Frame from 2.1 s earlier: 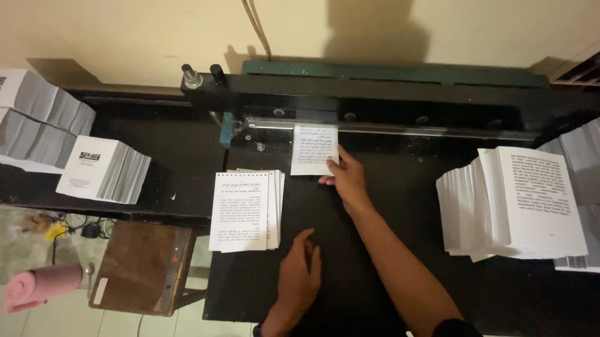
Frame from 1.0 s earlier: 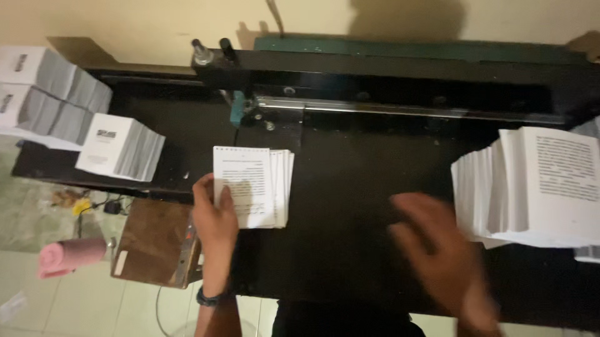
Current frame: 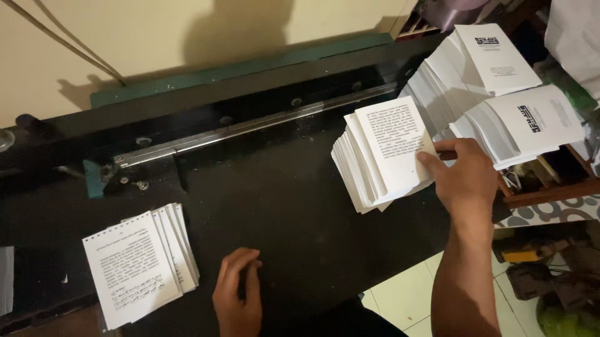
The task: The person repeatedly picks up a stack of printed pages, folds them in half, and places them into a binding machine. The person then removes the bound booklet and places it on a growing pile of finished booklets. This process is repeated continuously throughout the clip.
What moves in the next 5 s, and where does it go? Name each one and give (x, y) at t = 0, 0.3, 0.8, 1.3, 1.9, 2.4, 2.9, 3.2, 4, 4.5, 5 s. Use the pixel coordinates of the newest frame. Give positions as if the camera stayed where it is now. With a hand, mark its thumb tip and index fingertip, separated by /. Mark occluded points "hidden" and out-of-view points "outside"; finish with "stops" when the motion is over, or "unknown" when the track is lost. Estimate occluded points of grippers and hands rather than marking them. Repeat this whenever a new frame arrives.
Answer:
bundle of printed pages: (398, 145) (401, 142) (281, 234) (288, 250) (279, 234) (256, 236) (208, 172) (207, 165) (207, 165) (209, 166) (217, 215)
left hand: (251, 265)/(259, 252) (265, 263)/(272, 248) (243, 250)/(243, 246) (267, 255)/(261, 256) (262, 255)/(260, 249) (244, 241)/(239, 230) (236, 262)/(229, 243) (246, 263)/(243, 247) (244, 264)/(244, 251) (246, 258)/(246, 246) (223, 232)/(208, 219)
right hand: (423, 155)/(437, 148) (426, 153)/(441, 148) (303, 237)/(310, 221) (278, 252)/(291, 242) (286, 247)/(286, 228) (275, 253)/(283, 216) (221, 186)/(226, 162) (218, 176)/(220, 155) (218, 173)/(229, 151) (220, 173)/(225, 152) (238, 272)/(224, 239)

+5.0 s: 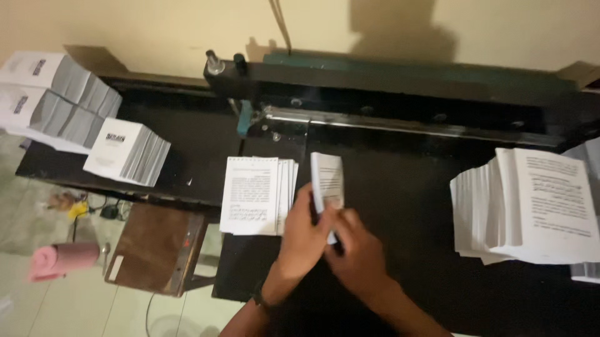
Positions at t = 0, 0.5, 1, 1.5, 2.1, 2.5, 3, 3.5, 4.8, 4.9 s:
bundle of printed pages: (328, 187) (245, 197) (256, 197) stops
bundle of printed pages: (558, 204) (558, 204) (546, 205) (562, 198) (378, 239) (381, 242) (359, 229) (348, 192) (332, 152) (340, 173)
left hand: (333, 203)/(322, 187) (230, 189)/(202, 173) (244, 188)/(232, 172) (353, 237)/(363, 228) (360, 239)/(356, 231) (364, 238)/(364, 237) (349, 233)/(347, 221) (322, 232)/(308, 208) (332, 233)/(338, 224) (327, 225)/(333, 215)
right hand: (326, 243)/(326, 210) (487, 244)/(486, 220) (575, 221)/(589, 222) (589, 221)/outside (380, 249)/(398, 242) (370, 243)/(382, 242) (370, 255)/(372, 241) (357, 209)/(372, 187) (340, 163)/(347, 154) (351, 189)/(359, 175)

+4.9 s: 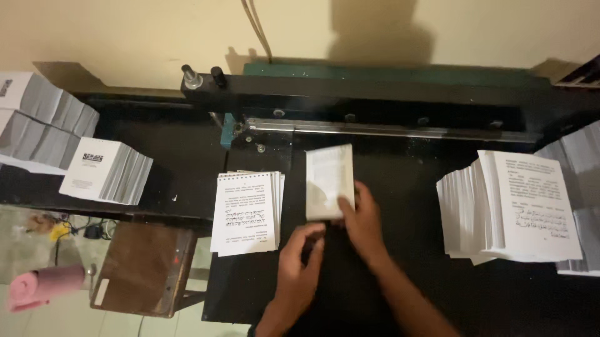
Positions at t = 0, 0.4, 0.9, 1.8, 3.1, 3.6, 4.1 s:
bundle of printed pages: (330, 183) (280, 219) (247, 213) stops
bundle of printed pages: (537, 205) (537, 205) (537, 205) (539, 203) (360, 255) (362, 255) (338, 240)
left hand: (319, 240)/(325, 229) (256, 228)/(259, 211) (276, 247)/(281, 235) (332, 258)/(341, 251) (340, 255)/(331, 251) (343, 248)/(341, 250) (329, 242)/(327, 233)
right hand: (342, 199)/(349, 183) (307, 284)/(306, 243) (573, 231)/(578, 211) (563, 227)/(592, 228) (352, 258)/(364, 251) (350, 253)/(364, 249) (355, 264)/(370, 229)

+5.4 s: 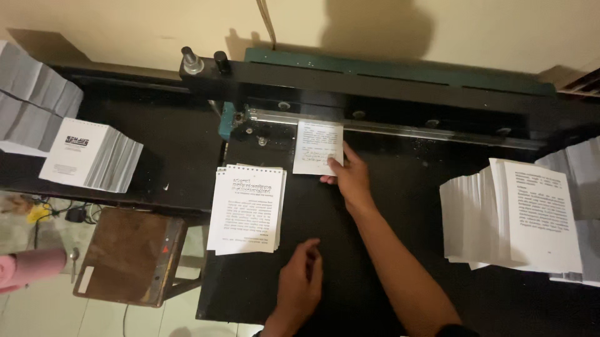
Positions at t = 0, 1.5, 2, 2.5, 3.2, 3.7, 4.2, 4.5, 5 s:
bundle of printed pages: (319, 148) (255, 216) (250, 216) stops
bundle of printed pages: (544, 215) (544, 215) (535, 218) (539, 218) (371, 249) (368, 258) (344, 238) (347, 213) (320, 148)
left hand: (319, 258)/(319, 241) (233, 218)/(225, 199) (325, 258)/(335, 251) (337, 264)/(347, 258) (353, 253)/(352, 248) (349, 255)/(347, 253) (332, 243)/(328, 241) (328, 238)/(293, 211) (329, 248)/(309, 218)
right hand: (329, 160)/(340, 139) (323, 288)/(318, 248) (571, 251)/(587, 237) (556, 243)/(584, 242) (375, 261)/(394, 249) (352, 258)/(367, 255) (359, 268)/(358, 247) (362, 235)/(374, 208) (332, 161)/(342, 142)

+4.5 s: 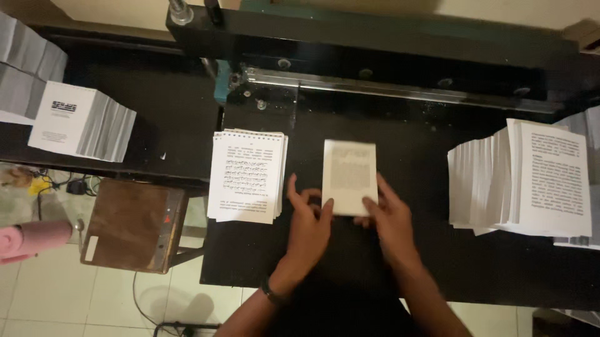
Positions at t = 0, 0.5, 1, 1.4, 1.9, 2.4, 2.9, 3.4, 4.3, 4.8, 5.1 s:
bundle of printed pages: (350, 178) (322, 110) (321, 112) (330, 124) (245, 174) stops
bundle of printed pages: (555, 180) (555, 180) (555, 180) (555, 180) (555, 180) (548, 180) (548, 180) (554, 180) (371, 221) (359, 211) (344, 211)
left hand: (330, 202)/(293, 175) (331, 213)/(310, 183) (330, 216)/(313, 189) (332, 195)/(340, 188) (224, 179)/(209, 153) (296, 229)/(311, 220) (317, 230)/(329, 223) (323, 232)/(337, 228) (360, 228)/(351, 219) (346, 220)/(344, 215) (335, 205)/(330, 196)
right hand: (364, 199)/(377, 173) (334, 124)/(345, 103) (334, 126)/(346, 104) (346, 143)/(347, 132) (387, 217)/(389, 187) (569, 204)/(589, 202) (561, 200)/(593, 206) (560, 203)/outside (360, 228)/(380, 223) (366, 231)/(370, 215) (362, 237)/(376, 204)

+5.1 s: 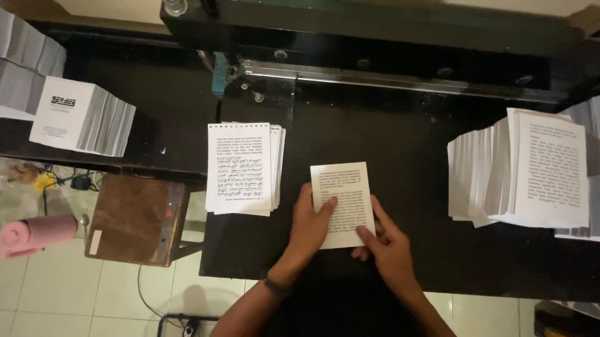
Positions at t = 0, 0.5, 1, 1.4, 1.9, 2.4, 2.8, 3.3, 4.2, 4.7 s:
bundle of printed pages: (342, 204) (321, 121) (319, 103) (319, 104) (313, 173) (242, 170) stops
bundle of printed pages: (553, 169) (553, 169) (553, 169) (553, 169) (553, 169) (553, 169) (541, 172) (554, 168) (373, 223) (365, 206)
left hand: (333, 198)/(328, 190) (316, 204)/(313, 184) (321, 210)/(320, 193) (321, 210)/(323, 194) (320, 188)/(306, 163) (215, 167)/(188, 150) (328, 223)/(338, 214) (329, 220)/(339, 212) (355, 219)/(353, 216) (350, 208)/(349, 206)
right hand: (359, 230)/(374, 197) (332, 140)/(346, 117) (330, 118)/(341, 97) (330, 120)/(338, 97) (319, 216)/(317, 188) (429, 203)/(430, 179) (570, 194)/(581, 194) (572, 192)/outside (370, 223)/(378, 217) (357, 219)/(363, 204)

